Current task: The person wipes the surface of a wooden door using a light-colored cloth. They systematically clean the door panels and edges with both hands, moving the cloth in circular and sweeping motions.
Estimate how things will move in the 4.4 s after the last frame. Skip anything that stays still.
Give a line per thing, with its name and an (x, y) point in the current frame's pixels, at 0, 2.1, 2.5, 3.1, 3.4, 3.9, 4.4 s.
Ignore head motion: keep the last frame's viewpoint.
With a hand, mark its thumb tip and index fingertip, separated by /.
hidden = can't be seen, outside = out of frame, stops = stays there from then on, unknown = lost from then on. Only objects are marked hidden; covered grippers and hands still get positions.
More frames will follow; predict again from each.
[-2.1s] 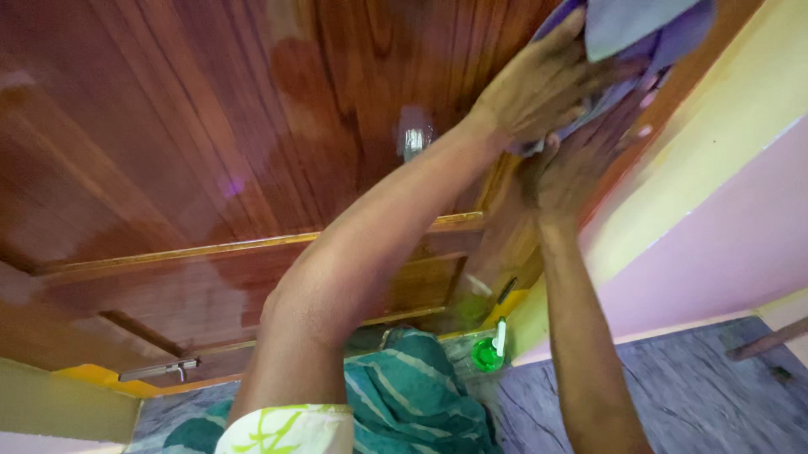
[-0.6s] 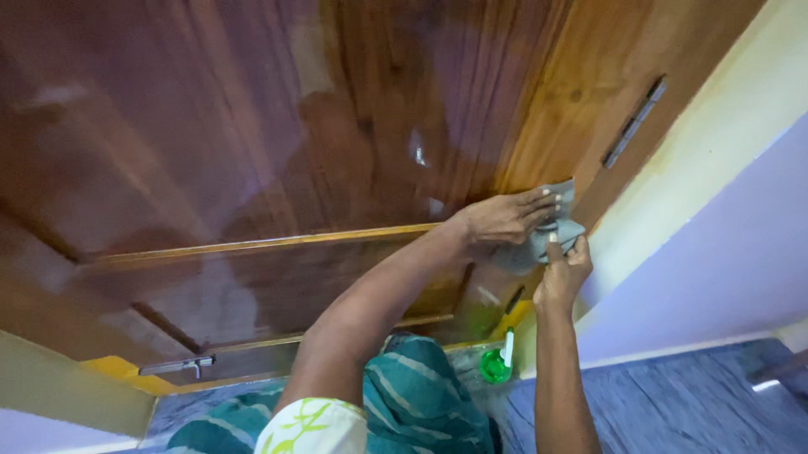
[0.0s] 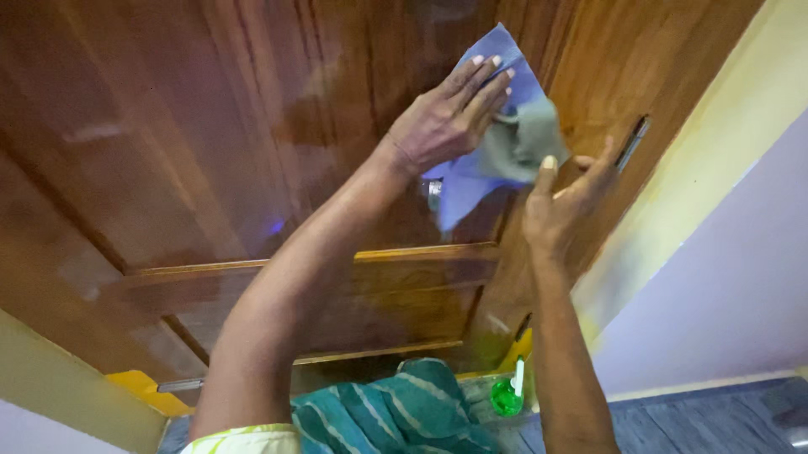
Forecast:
light grey cloth: (499, 132) hidden (450, 62) (356, 123) (320, 85) (278, 54) (267, 49)

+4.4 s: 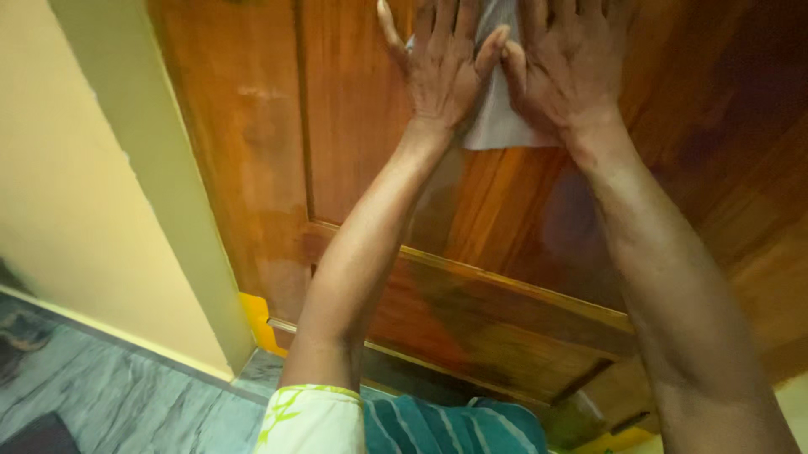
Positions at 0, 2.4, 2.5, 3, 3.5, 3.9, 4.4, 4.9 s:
light grey cloth: (502, 76) (369, 82) (363, 86) (355, 137) (342, 210) (333, 252) (351, 272) (416, 308)
left hand: (504, 28)/outside (377, 67)/(330, 6) (375, 85)/(328, 20) (366, 164)/(328, 108) (352, 232)/(315, 191) (348, 280)/(316, 249) (368, 303)/(338, 264) (430, 350)/(415, 299)

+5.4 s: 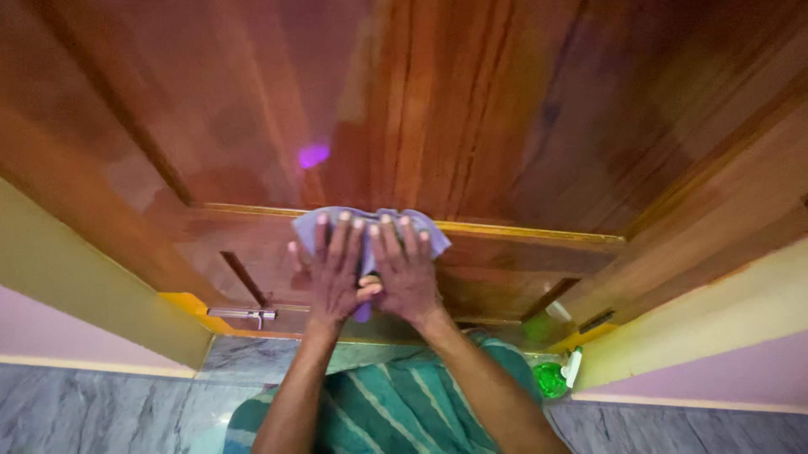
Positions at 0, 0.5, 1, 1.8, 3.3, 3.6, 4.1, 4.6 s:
light grey cloth: (369, 242) (384, 244) (460, 244) (540, 245) outside outside (504, 9) (406, 113)
left hand: (384, 287)/(358, 224) (391, 286)/(371, 230) (462, 282)/(452, 233) (537, 259)/(570, 211) outside outside (525, 21)/outside (415, 142)/(372, 60)
right hand: (363, 275)/(375, 229) (375, 276)/(385, 234) (447, 275)/(468, 233) (527, 236)/(580, 215) outside outside (449, 1)/outside (367, 129)/(392, 61)

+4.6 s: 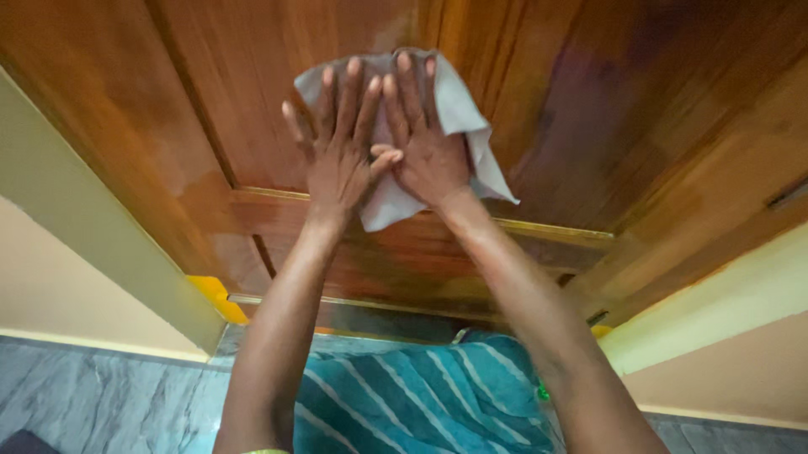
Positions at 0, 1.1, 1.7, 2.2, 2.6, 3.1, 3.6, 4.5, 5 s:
light grey cloth: (404, 129) (398, 257) (447, 266) (515, 275) (588, 283) (627, 305) (609, 301) (522, 274) (480, 281)
left hand: (412, 154)/(374, 82) (392, 280)/(370, 240) (441, 288)/(426, 252) (507, 292)/(506, 256) (568, 295)/(593, 264) (621, 309)/(661, 290) (605, 303)/(641, 290) (499, 286)/(500, 250) (456, 295)/(447, 257)
right hand: (368, 142)/(391, 82) (376, 273)/(381, 243) (422, 277)/(437, 253) (488, 278)/(524, 258) (571, 279)/(619, 269) (566, 296)/(587, 284) (542, 296)/(559, 280) (492, 272)/(531, 261) (443, 281)/(479, 262)

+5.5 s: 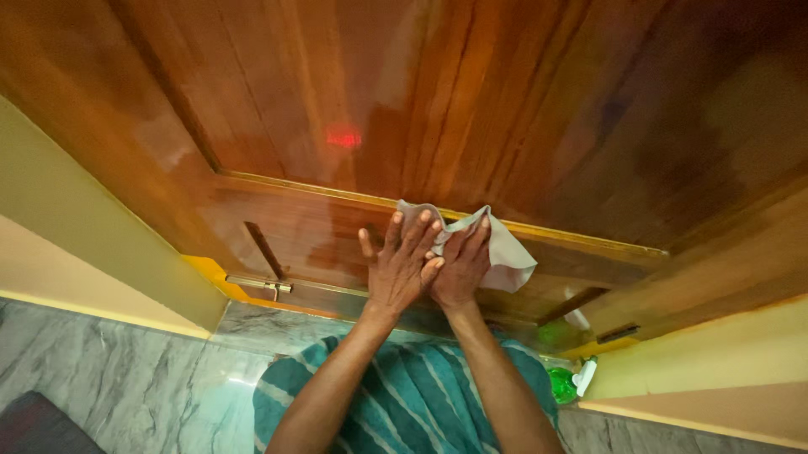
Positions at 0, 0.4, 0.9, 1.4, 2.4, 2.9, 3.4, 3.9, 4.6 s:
light grey cloth: (467, 246) (450, 240) (428, 232) (392, 224) (321, 203) (302, 202) (239, 156) (182, 126) (231, 184)
left hand: (442, 257)/(435, 220) (428, 256)/(416, 216) (408, 247)/(387, 207) (381, 236)/(337, 204) (302, 215)/(256, 206) (292, 217)/(255, 215) (254, 207)/(213, 191) (249, 210)/(198, 196) (258, 216)/(212, 214)
right hand: (429, 247)/(466, 222) (411, 249)/(446, 219) (393, 240)/(418, 207) (366, 239)/(381, 200) (293, 227)/(276, 183) (291, 227)/(262, 189) (214, 190)/(164, 140) (161, 160)/(113, 91) (225, 208)/(182, 177)

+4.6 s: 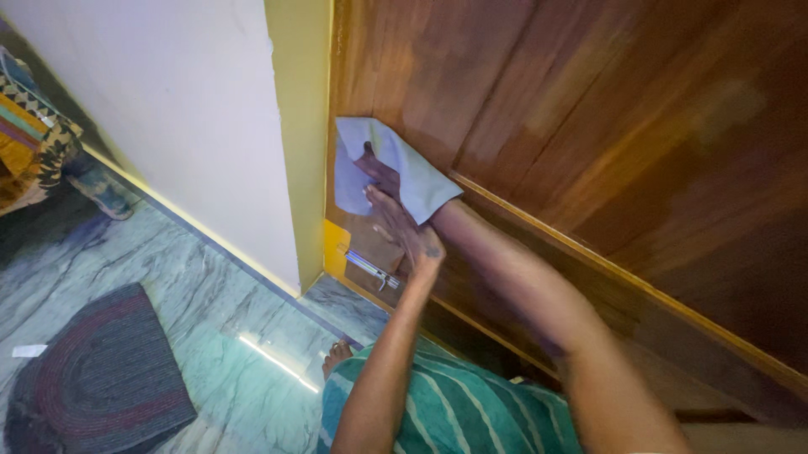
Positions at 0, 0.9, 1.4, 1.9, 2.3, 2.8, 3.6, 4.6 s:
light grey cloth: (389, 168) (380, 104) (376, 173) (418, 248) (434, 234) (504, 240) (554, 285) (560, 267)
left hand: (416, 205)/(371, 189) (406, 205)/(362, 178) (398, 208)/(353, 182) (387, 212)/(352, 192) (406, 214)/(371, 189) (510, 256)/(469, 200) (580, 329)/(567, 265) (552, 290)/(550, 237)
right hand: (372, 187)/(355, 148) (356, 130)/(346, 70) (361, 198)/(347, 153) (393, 220)/(355, 205) (422, 216)/(401, 199) (511, 233)/(504, 199) (552, 292)/(566, 262) (540, 270)/(576, 240)

